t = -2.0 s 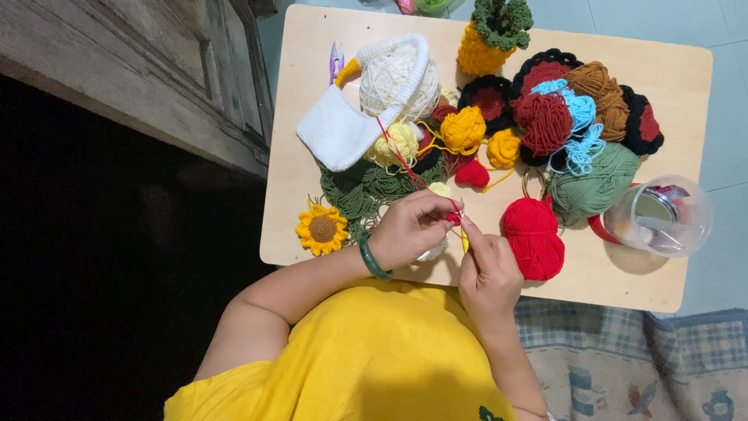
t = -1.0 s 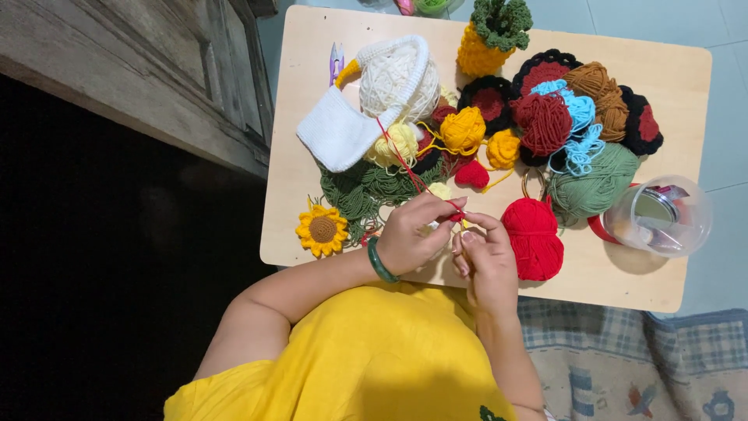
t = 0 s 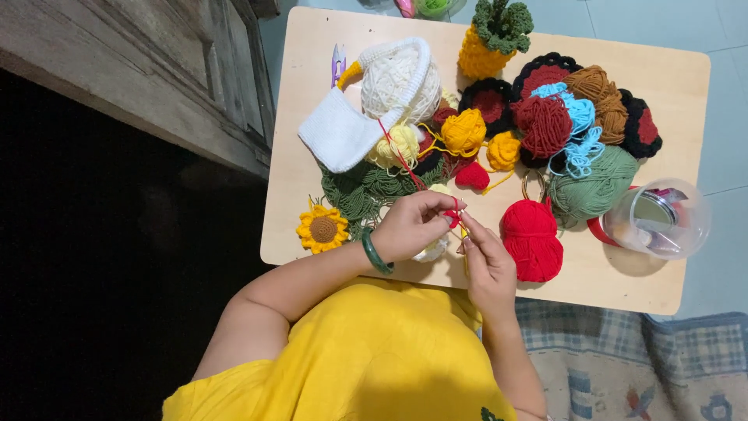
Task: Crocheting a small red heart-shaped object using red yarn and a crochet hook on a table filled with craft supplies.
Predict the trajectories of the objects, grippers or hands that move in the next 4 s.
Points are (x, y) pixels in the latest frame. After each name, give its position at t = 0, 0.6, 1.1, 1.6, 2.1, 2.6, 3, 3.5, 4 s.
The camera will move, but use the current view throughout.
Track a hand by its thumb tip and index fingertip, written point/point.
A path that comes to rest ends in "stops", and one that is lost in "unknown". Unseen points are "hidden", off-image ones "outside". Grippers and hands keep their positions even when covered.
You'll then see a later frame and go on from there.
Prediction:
small red crochet piece: (451, 218) (450, 217) (455, 218) (456, 225) (455, 225) (449, 222) (473, 179) (488, 169) (452, 207)
yellow-handled crochet hook: (463, 233) (461, 235) (462, 231) (461, 224) (463, 226) (461, 232) (503, 192) (527, 185) (464, 223)
left hand: (451, 218)/(462, 208) (452, 225)/(460, 202) (453, 236)/(461, 211) (454, 227)/(458, 218) (448, 215)/(453, 216) (452, 233)/(458, 213) (493, 194)/(506, 172) (514, 173)/(532, 163) (456, 211)/(468, 180)
right hand: (466, 241)/(462, 213) (467, 244)/(459, 219) (468, 239)/(464, 223) (457, 236)/(455, 227) (461, 234)/(455, 230) (458, 240)/(459, 221) (494, 207)/(500, 180) (520, 194)/(527, 167) (467, 224)/(462, 200)

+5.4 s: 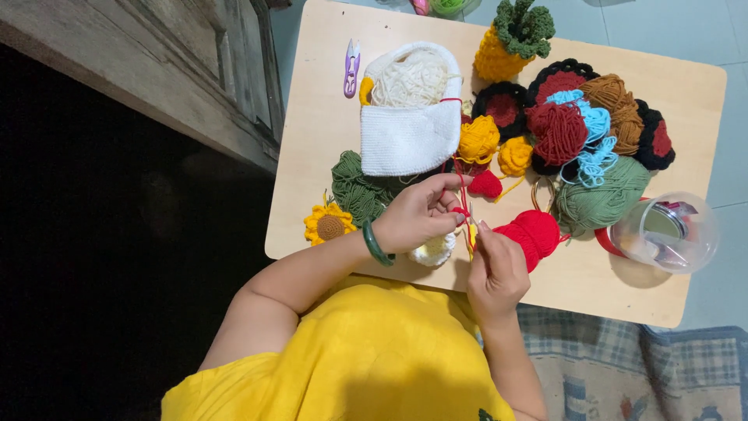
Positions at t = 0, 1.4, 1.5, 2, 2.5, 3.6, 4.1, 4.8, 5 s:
small red crochet piece: (460, 213) (464, 229) (463, 229) (464, 224) stops
left hand: (462, 220)/(466, 180) (462, 229)/(475, 195) (461, 230)/(475, 197) (463, 226)/(476, 192) (464, 227)/(477, 201) (457, 221)/(464, 180) (457, 217)/(469, 185) (462, 231)/(476, 198) (469, 233)/(488, 217)
right hand: (481, 237)/(479, 227) (482, 254)/(477, 229) (487, 254)/(476, 231) (489, 252)/(477, 230) (485, 250)/(478, 226) (481, 236)/(476, 222) (484, 244)/(480, 227) stops

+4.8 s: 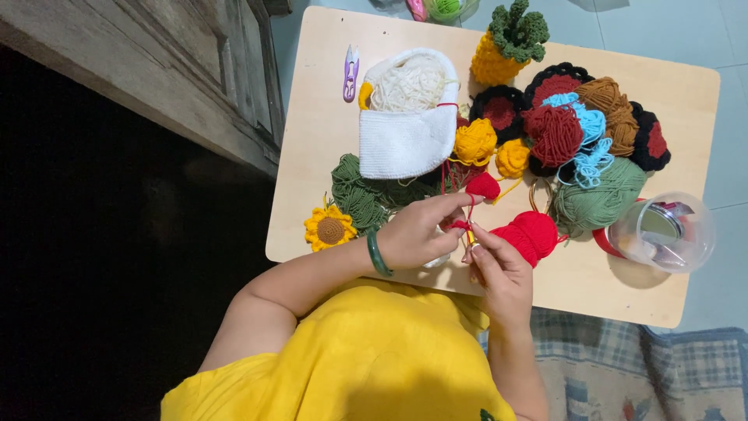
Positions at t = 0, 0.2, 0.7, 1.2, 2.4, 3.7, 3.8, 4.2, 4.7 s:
left hand: (459, 232)/(473, 200) (466, 234)/(485, 218) (457, 225)/(467, 199) (458, 222)/(470, 208) (461, 227)/(470, 213) (464, 227)/(471, 216) (465, 229)/(472, 217) (465, 229)/(473, 217) (469, 227)/(478, 209)

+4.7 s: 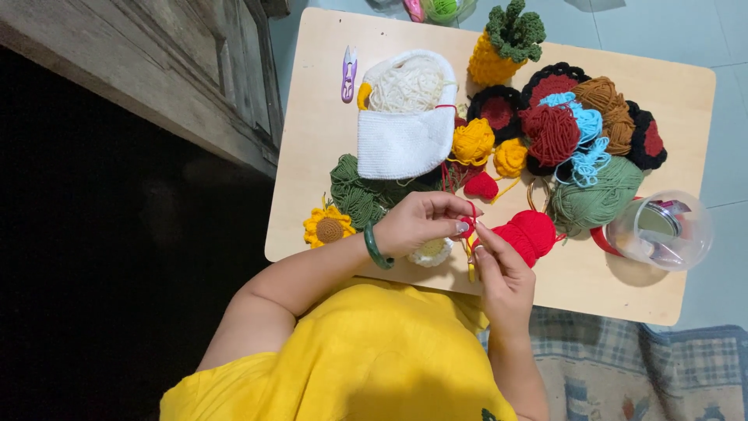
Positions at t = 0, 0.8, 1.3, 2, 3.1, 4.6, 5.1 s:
small red crochet piece: (466, 226) (460, 219) (462, 223) (463, 226) (457, 221) (453, 218) (459, 221)
right hand: (481, 251)/(478, 224) (480, 238)/(472, 218) (480, 246)/(482, 215) (478, 250)/(477, 221) (474, 245)/(474, 221) (482, 246)/(479, 241) (477, 251)/(476, 226)

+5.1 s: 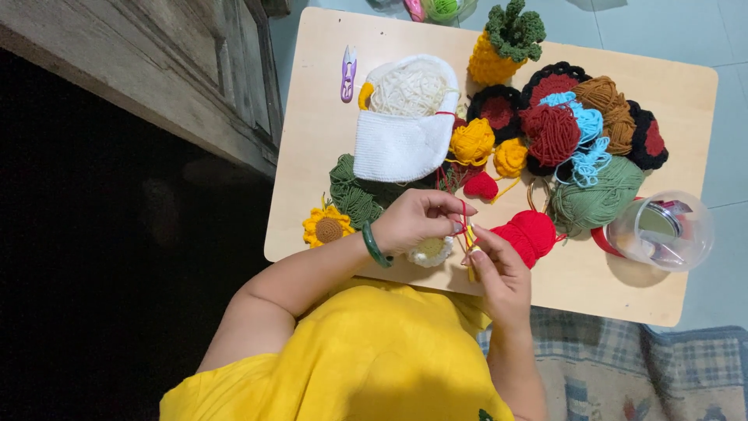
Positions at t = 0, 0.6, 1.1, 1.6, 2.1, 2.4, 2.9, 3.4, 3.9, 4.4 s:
small red crochet piece: (458, 222) (459, 227) (462, 223) (462, 224) (463, 224) (467, 220) (460, 217) (465, 222) (539, 197) (615, 181)
yellow-handled crochet hook: (471, 236) (470, 243) (471, 241) (470, 240) (470, 238) (474, 234) (469, 236) (472, 241) (537, 213) (619, 205)
white crocheted pouch with strap: (400, 144) (400, 144) (400, 144) (400, 144) (400, 144) (400, 144) (400, 144) (400, 144) (400, 144) (455, 211)
left hand: (462, 228)/(471, 209) (460, 231)/(468, 211) (465, 228)/(470, 207) (465, 228)/(472, 206) (468, 227)/(474, 206) (470, 223)/(473, 201) (457, 221)/(467, 197) (464, 232)/(474, 205) (519, 127)/(559, 118) (486, 108)/(524, 121)
right hand: (476, 252)/(475, 227) (482, 251)/(472, 233) (488, 250)/(472, 232) (486, 251)/(474, 230) (477, 249)/(473, 228) (477, 237)/(480, 221) (487, 242)/(470, 223) (480, 245)/(473, 216) (543, 235)/(552, 189) (611, 214)/(630, 170)

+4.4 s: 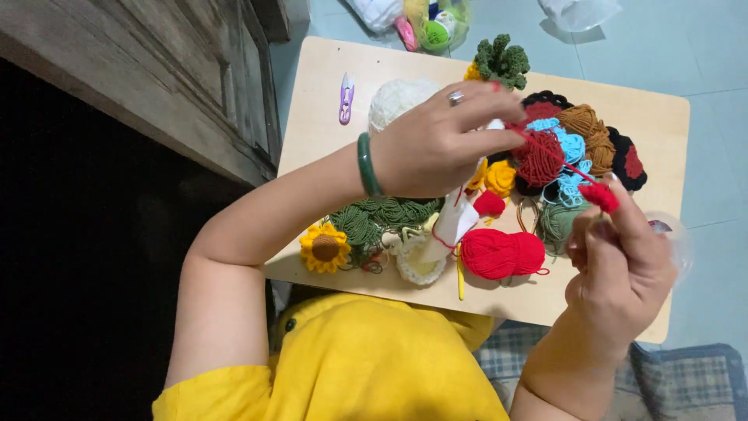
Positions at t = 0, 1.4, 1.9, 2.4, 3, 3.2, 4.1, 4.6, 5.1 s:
small red crochet piece: (598, 195) (705, 277) (650, 270) (589, 261) (588, 245) (618, 234) (601, 220) (531, 237) (516, 225)
yellow-handled crochet hook: (603, 218) hidden hidden (568, 260) (561, 245) (581, 238) (569, 231) hidden hidden
white crocheted pouch with strap: (453, 220) (478, 178) (504, 138) (473, 229) (494, 242) (503, 251) (489, 256) (468, 247) (463, 239)
left hand: (480, 127)/(515, 139) (514, 115)/(524, 112) (518, 145)/(531, 116) (546, 158)/(525, 155) (553, 187)/(553, 169) (521, 228)/(518, 210) (484, 204)/(495, 190) (494, 186)/(540, 168) (482, 194)/(507, 155)
right hand: (596, 227)/(612, 185) (691, 297)/(694, 265) unknown

